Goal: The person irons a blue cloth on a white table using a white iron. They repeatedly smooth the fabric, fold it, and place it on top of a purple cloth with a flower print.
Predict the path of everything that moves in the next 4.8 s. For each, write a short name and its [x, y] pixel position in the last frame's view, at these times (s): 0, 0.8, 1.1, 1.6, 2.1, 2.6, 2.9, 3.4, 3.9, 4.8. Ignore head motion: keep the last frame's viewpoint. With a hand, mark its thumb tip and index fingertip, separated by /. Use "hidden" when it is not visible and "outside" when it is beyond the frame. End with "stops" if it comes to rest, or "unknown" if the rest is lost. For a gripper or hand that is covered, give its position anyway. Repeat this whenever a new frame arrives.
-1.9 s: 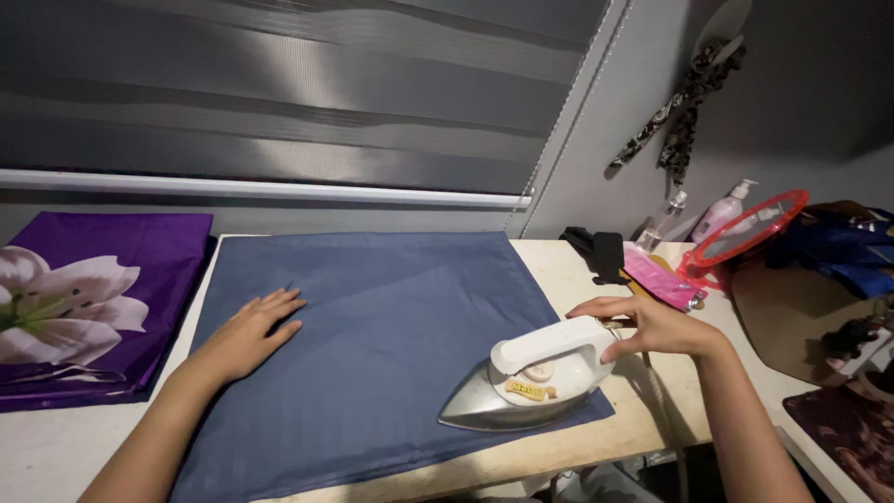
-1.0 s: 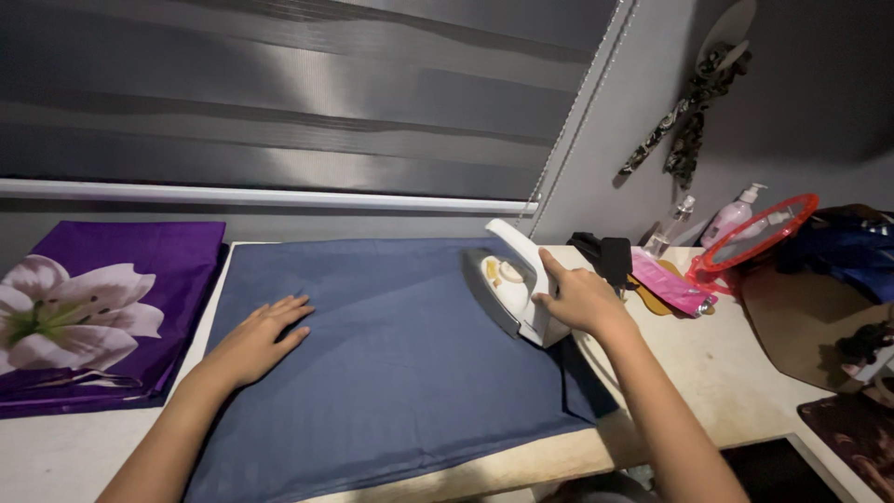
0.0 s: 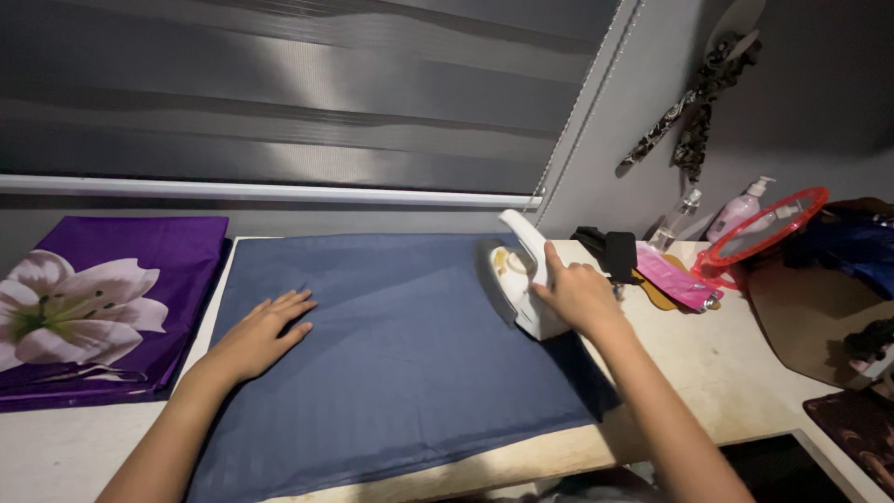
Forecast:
white clothes iron: [525, 279] [496, 355] [485, 362] [442, 287] [427, 261] [437, 316] [461, 360] [422, 341] [361, 278] [333, 298]
left hand: [309, 326]/[313, 301] [304, 323]/[305, 298] [304, 323]/[304, 297] [301, 323]/[302, 297] [299, 323]/[298, 297] [298, 322]/[299, 296] [296, 321]/[299, 295] [265, 309]/[264, 276] [267, 307]/[255, 276] [255, 281]/[238, 266]
right hand: [534, 290]/[551, 242] [562, 360]/[536, 306] [548, 358]/[519, 306] [474, 297]/[482, 245] [443, 265]/[463, 230] [487, 324]/[477, 272] [524, 359]/[501, 303] [482, 336]/[463, 282] [397, 277]/[402, 231] [382, 294]/[367, 244]

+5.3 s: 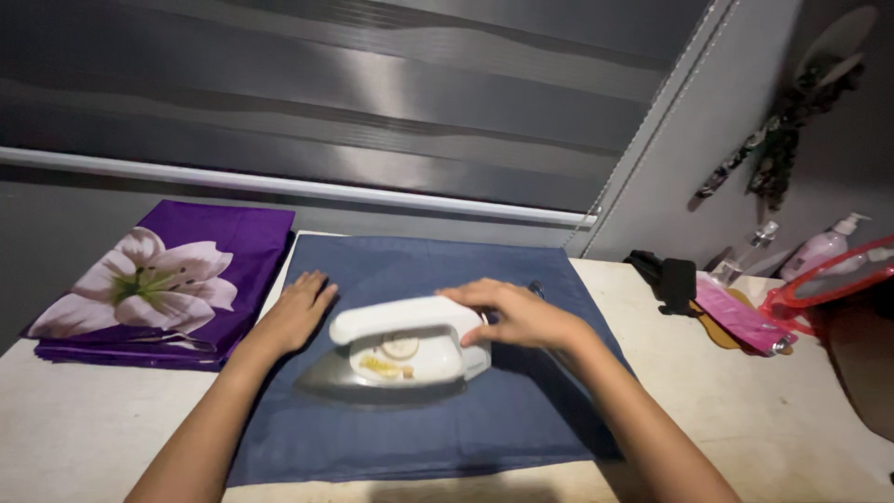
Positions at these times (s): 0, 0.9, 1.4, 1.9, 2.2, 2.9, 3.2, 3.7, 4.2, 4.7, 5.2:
white clothes iron: [401, 355] [470, 329] [493, 294] [551, 313] [624, 321] [736, 321] [729, 321] [732, 317] [691, 313] [678, 307] [681, 310]
blue cloth: [433, 407] [433, 407] [433, 407] [445, 361] [468, 362] [534, 331] [540, 337] [565, 340] [462, 329] [420, 324] [471, 345]
left hand: [333, 290]/[322, 272] [345, 311]/[329, 278] [330, 310]/[310, 286] [333, 310]/[305, 281] [354, 292]/[351, 262] [620, 313]/[593, 292] [618, 315]/[590, 285] [646, 449]/[655, 403] [401, 370]/[406, 377] [531, 344]/[531, 321] [574, 337]/[572, 333]
right hand: [459, 348]/[436, 293] [528, 328]/[510, 277] [495, 272]/[517, 245] [582, 312]/[599, 300] [653, 325]/[670, 323] [759, 338]/[790, 346] [754, 336]/[783, 342] [757, 335]/[788, 342] [716, 335]/[746, 334] [702, 327]/[726, 329] [705, 331]/[728, 333]

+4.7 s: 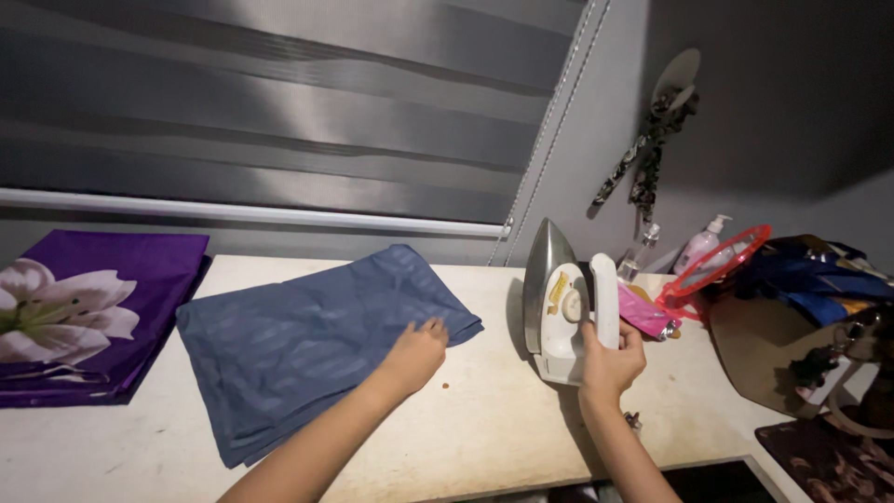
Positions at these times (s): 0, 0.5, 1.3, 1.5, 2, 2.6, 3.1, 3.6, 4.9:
white clothes iron: [567, 305] [570, 308] [575, 310] [577, 312] [575, 312] [574, 312] [567, 294] [413, 322] [350, 312]
blue cloth: [321, 342] [370, 357] [358, 368] [356, 364] [368, 369] [339, 349] [372, 370] [335, 370] [335, 370]
left hand: [443, 353]/[442, 331] [476, 342]/[476, 338] [498, 282]/[497, 281] [495, 288]/[488, 287] [409, 313]/[399, 291] [254, 321]/[227, 294] [303, 345]/[303, 305] [302, 366]/[295, 321] [275, 405]/[267, 297]
right hand: [586, 321]/[606, 321] [590, 324]/[610, 325] [597, 329]/[615, 330] [598, 328]/[618, 327] [596, 331]/[614, 331] [595, 324]/[613, 328] [593, 314]/[617, 299] [438, 305]/[439, 279] [386, 297]/[394, 271]

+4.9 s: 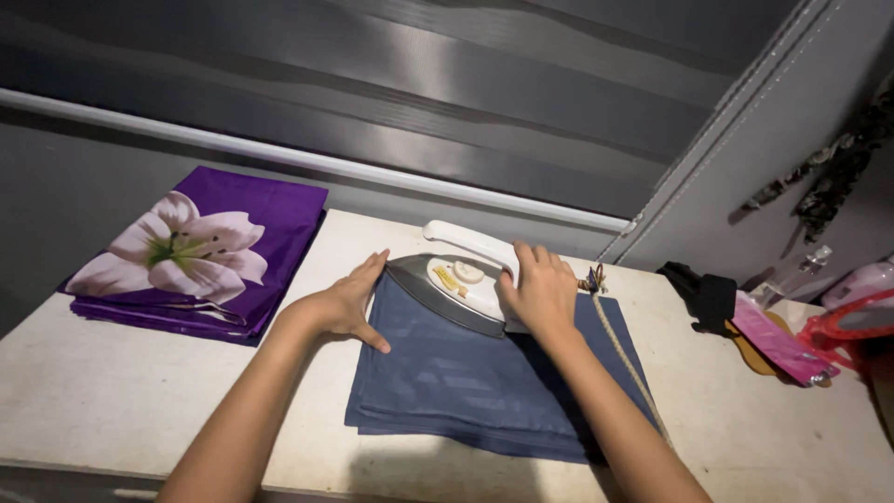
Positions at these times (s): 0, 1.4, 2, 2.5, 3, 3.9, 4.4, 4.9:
white clothes iron: [464, 281] [526, 372] [589, 374] [637, 341] [636, 335] [564, 378] [532, 325] [510, 277]
left hand: [382, 357]/[384, 249] [402, 320]/[401, 280] [403, 321]/[400, 281] [404, 322]/[402, 282] [403, 322]/[400, 282] [402, 321]/[400, 279] [402, 320]/[394, 267] [401, 319]/[385, 256]
right hand: [503, 273]/[516, 246] [584, 363]/[587, 319] [647, 395]/[652, 340] [641, 341]/[692, 339] [626, 348]/[686, 334] [637, 392]/[603, 321] [599, 340]/[594, 281] [542, 285]/[567, 249]

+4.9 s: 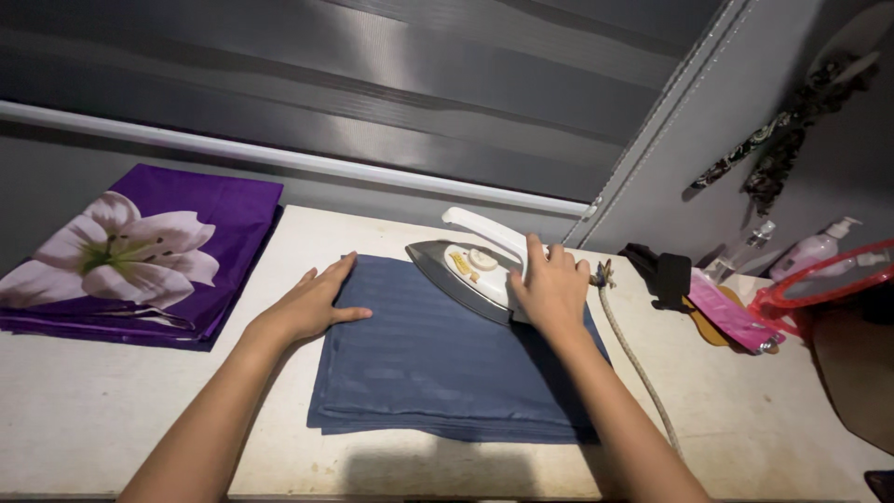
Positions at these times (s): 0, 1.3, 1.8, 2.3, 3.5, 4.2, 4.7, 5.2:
white clothes iron: [479, 268] [427, 295] [427, 343] [477, 369] [503, 354] [419, 339] [456, 368] [543, 372]
left hand: [372, 317]/[352, 254] [343, 257]/[348, 240] [371, 322]/[363, 274] [375, 326]/[363, 275] [360, 299]/[363, 275] [359, 300]/[359, 272] [372, 324]/[355, 271] [370, 324]/[355, 273]
right hand: [511, 274]/[533, 237] [469, 292]/[473, 251] [480, 328]/[475, 282] [535, 353]/[533, 306] [553, 344]/[560, 309] [469, 328]/[471, 288] [516, 348]/[513, 303] [602, 362]/[602, 318]

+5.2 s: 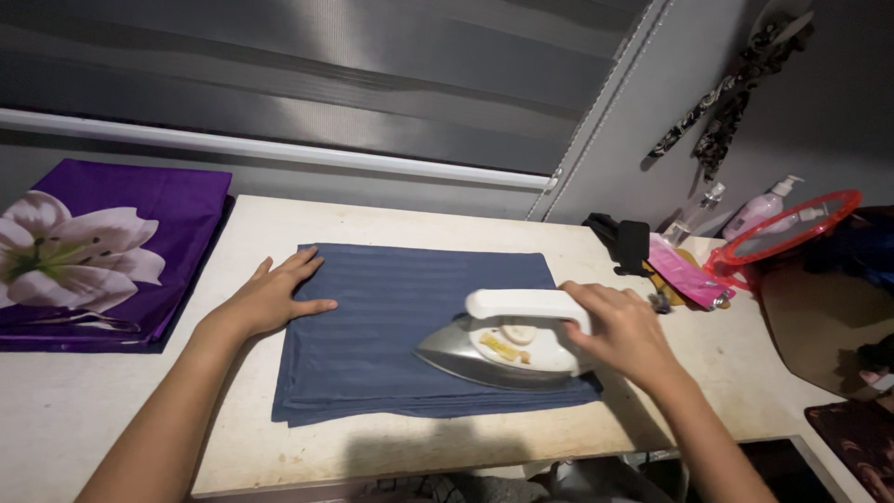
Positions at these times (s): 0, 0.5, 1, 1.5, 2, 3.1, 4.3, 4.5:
white clothes iron: [511, 342] [515, 333] [425, 316] [393, 314] [477, 318] [434, 298] [461, 277] [497, 281]
left hand: [337, 310]/[318, 259] [330, 317]/[322, 256] [315, 278]/[314, 257] [317, 288]/[322, 265] [328, 305]/[322, 269] [323, 319]/[304, 240] [324, 321]/[321, 272] [323, 322]/[320, 274]
right hand: [567, 328]/[565, 287] [568, 320]/[568, 285] [473, 300]/[473, 261] [442, 301]/[443, 259] [527, 306]/[527, 268] [477, 286]/[481, 247] [491, 271]/[506, 236] [529, 276]/[547, 246]

